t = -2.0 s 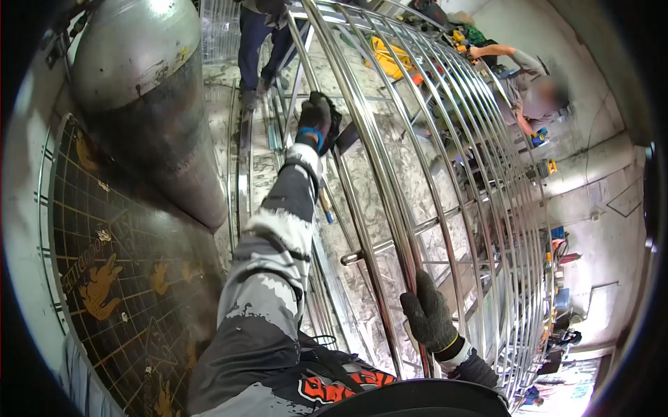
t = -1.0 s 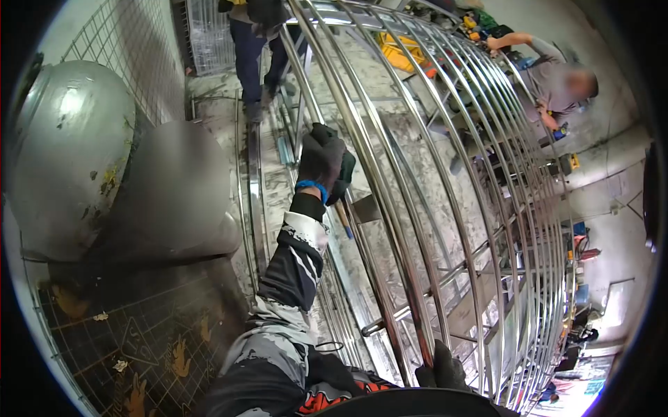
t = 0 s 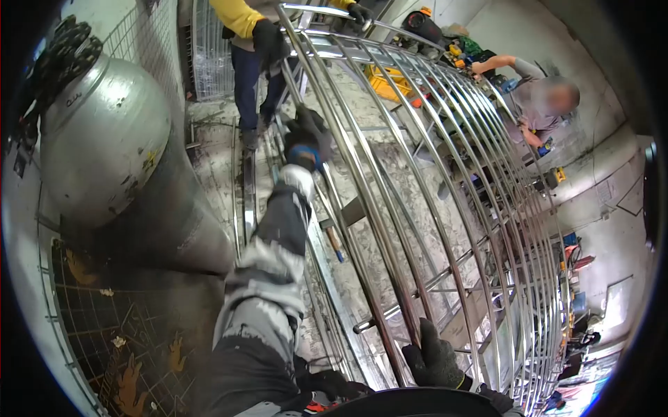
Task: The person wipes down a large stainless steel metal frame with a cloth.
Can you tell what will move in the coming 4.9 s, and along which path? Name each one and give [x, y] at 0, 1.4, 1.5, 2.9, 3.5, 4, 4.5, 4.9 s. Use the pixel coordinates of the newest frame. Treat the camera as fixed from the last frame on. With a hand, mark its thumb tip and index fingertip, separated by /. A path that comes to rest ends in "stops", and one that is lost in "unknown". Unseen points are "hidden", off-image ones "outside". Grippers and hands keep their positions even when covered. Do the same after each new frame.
dark wiping cloth: [318, 138] [313, 216] [307, 189] [371, 208] outside outside outside outside
left hand: [326, 129]/[309, 107] [306, 164]/[316, 162] [304, 143]/[318, 141] [373, 219]/[371, 204] outside outside outside outside
right hand: [405, 353]/[423, 321] [409, 352]/[423, 320] [414, 364]/[428, 333] outside outside outside outside outside

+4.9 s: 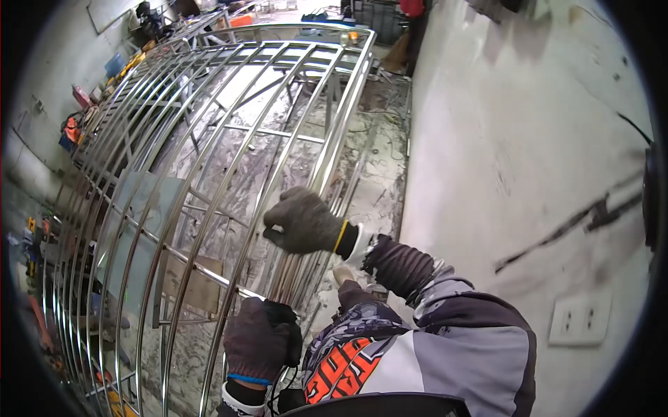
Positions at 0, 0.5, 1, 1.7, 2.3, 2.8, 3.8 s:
dark wiping cloth: [284, 326] [272, 254] [211, 342] [156, 356] [177, 350] [182, 352] [170, 353]
left hand: [287, 324]/[269, 311] [255, 244]/[247, 241] [209, 337]/[208, 344] [158, 357]/[171, 361] [182, 358]/[182, 355] [187, 361]/[183, 357] [173, 358]/[168, 350]
right hand: [267, 233]/[282, 229] [309, 138]/[302, 132] [233, 222]/[217, 224] [201, 364]/[192, 367] [216, 355]/[205, 355] [212, 349]/[203, 342] [200, 359]/[181, 345]

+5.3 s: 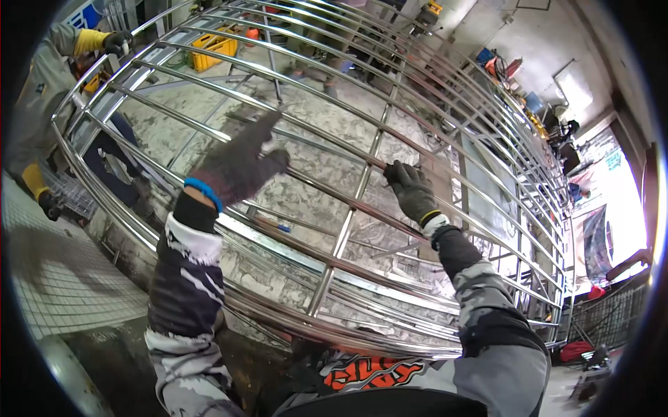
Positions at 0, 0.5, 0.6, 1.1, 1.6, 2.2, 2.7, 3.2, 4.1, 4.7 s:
dark wiping cloth: [395, 173] [330, 145] [387, 175] [392, 179] [423, 195] [514, 254] [497, 221] [425, 159] [411, 149] [506, 219]
left hand: [287, 154]/[280, 114] [286, 183]/[283, 149] [291, 181]/[286, 155] [299, 192]/[292, 176] [264, 201]/[250, 193] [277, 263]/[272, 261] [281, 264]/[275, 266] [317, 290]/[315, 273] [314, 300]/[301, 274] [254, 269]/[244, 255]
right hand: [393, 180]/[395, 161] [332, 145]/[335, 139] [389, 176]/[387, 167] [392, 183]/[398, 181] [426, 201]/[429, 189] [511, 255]/[515, 250] [505, 220]/[503, 213] [429, 162]/[430, 152] [417, 157]/[417, 146] [505, 216]/[504, 217]

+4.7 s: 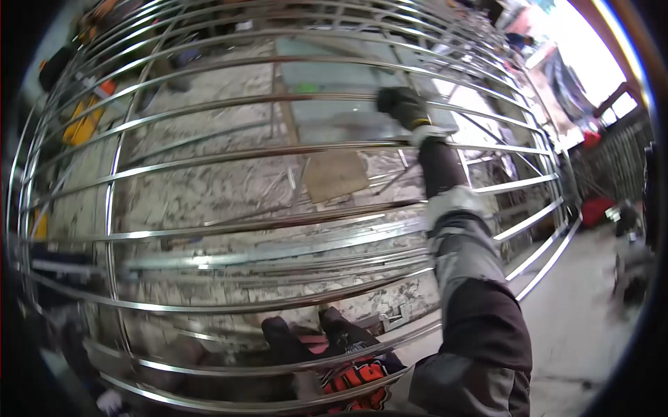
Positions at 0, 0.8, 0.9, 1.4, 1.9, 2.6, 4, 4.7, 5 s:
dark wiping cloth: [388, 100] [384, 147] [358, 151] [277, 284] [156, 304] [88, 305] [91, 345] stops
left hand: [78, 328]/[76, 319] [86, 331]/[88, 330] [85, 331]/[87, 329] [93, 338]/[92, 332] [92, 351]/[97, 352] [89, 353]/[88, 349] unknown
right hand: [383, 97]/[385, 98] [391, 150]/[389, 137] [362, 152]/[363, 140] [276, 287]/[266, 275] [137, 325]/[133, 309] [89, 311]/[89, 293] [91, 344]/[91, 341] [88, 349]/[89, 344] [86, 349]/[87, 343]

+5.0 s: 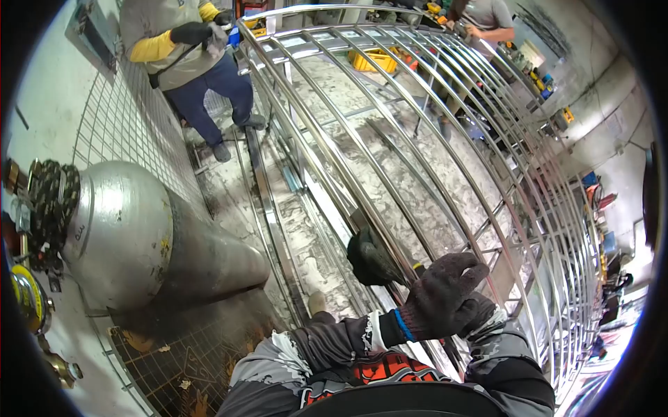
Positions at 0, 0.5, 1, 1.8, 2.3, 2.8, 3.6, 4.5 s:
dark wiping cloth: [362, 255] [364, 254] [427, 276] [506, 298] [540, 329] [535, 312] [549, 313] [558, 350]
left hand: [473, 301]/[487, 267] [471, 304]/[487, 281] [441, 237]/[448, 212] [424, 192]/[420, 171] [482, 241]/[497, 233] [457, 281]/[466, 272] [469, 288]/[484, 282] [462, 299]/[471, 294]
right hand: [350, 244]/[347, 236] [362, 246]/[357, 236] [373, 255]/[366, 242] [512, 295]/[507, 291] [543, 326]/[543, 325] [541, 312]/[540, 312] [551, 326]/[548, 317] [561, 358]/[565, 349]

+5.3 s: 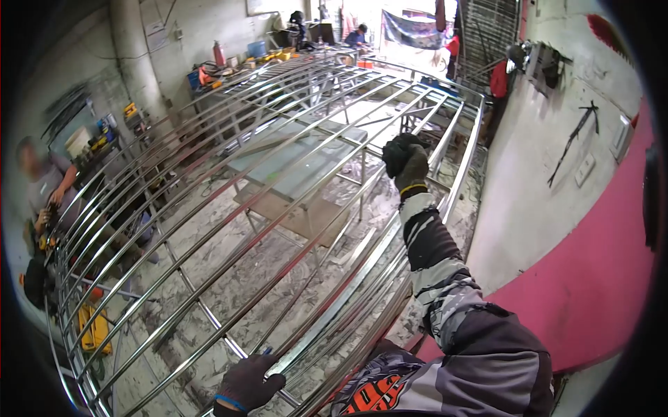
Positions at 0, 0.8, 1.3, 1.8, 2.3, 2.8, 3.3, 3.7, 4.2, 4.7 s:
right hand: [407, 145]/[406, 137] [400, 146]/[402, 137] [402, 146]/[404, 137] [403, 142]/[400, 146] [398, 139]/[398, 145] [401, 140]/[388, 139] [398, 140]/[392, 142] stops

